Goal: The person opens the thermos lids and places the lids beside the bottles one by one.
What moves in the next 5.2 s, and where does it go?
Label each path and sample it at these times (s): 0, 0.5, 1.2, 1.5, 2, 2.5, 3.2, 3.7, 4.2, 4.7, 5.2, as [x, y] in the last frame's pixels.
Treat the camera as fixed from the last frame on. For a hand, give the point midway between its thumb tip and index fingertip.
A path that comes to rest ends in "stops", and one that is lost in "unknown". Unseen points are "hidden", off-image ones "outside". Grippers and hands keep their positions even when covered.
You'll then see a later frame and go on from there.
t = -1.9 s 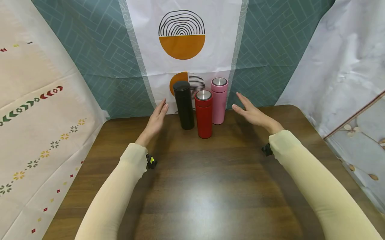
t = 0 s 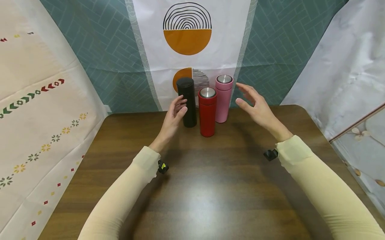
red thermos bottle: [208, 119] [208, 119] [208, 119] [208, 119] [208, 119] [207, 119] [207, 120] [206, 124] [202, 127] [201, 132] [203, 134]
red thermos lid with silver top: [208, 95] [208, 95] [208, 95] [208, 95] [208, 95] [208, 96] [208, 96] [206, 99] [202, 102] [201, 105] [203, 107]
left hand: [183, 102] [192, 104] [198, 105] [201, 107] [202, 108] [206, 109] [209, 112] [207, 116] [203, 119] [203, 124] [205, 126]
right hand: [235, 92] [234, 94] [227, 92] [223, 92] [221, 92] [220, 92] [220, 90] [216, 90] [210, 95] [208, 98] [205, 102]

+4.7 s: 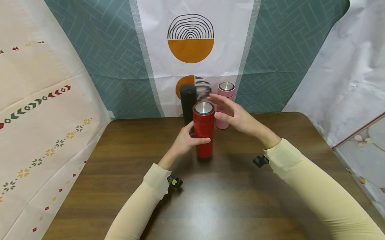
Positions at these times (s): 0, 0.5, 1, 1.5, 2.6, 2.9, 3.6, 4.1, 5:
red thermos bottle: [204, 138] [206, 140] [208, 142] [208, 145] [209, 145] [209, 145] [212, 151] [209, 145] [208, 145]
red thermos lid with silver top: [204, 111] [205, 113] [209, 117] [210, 120] [211, 120] [211, 119] [211, 124] [213, 119] [210, 119]
left hand: [205, 129] [207, 131] [208, 134] [210, 136] [211, 136] [211, 137] [212, 142] [211, 138] [209, 137]
right hand: [210, 104] [208, 108] [207, 112] [205, 116] [205, 119] [206, 119] [206, 122] [207, 119] [206, 118]

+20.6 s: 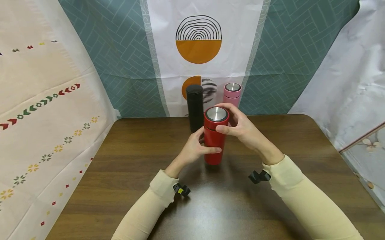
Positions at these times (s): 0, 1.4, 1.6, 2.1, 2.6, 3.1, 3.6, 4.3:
red thermos lid with silver top: [217, 117] [217, 118] [217, 118] [215, 118] [217, 117] [217, 118] [219, 120] [229, 110]
left hand: [217, 137] [216, 139] [216, 139] [216, 138] [216, 138] [215, 139] [216, 145] [217, 147]
right hand: [215, 117] [215, 115] [216, 115] [214, 116] [211, 117] [213, 117] [216, 120] [226, 109]

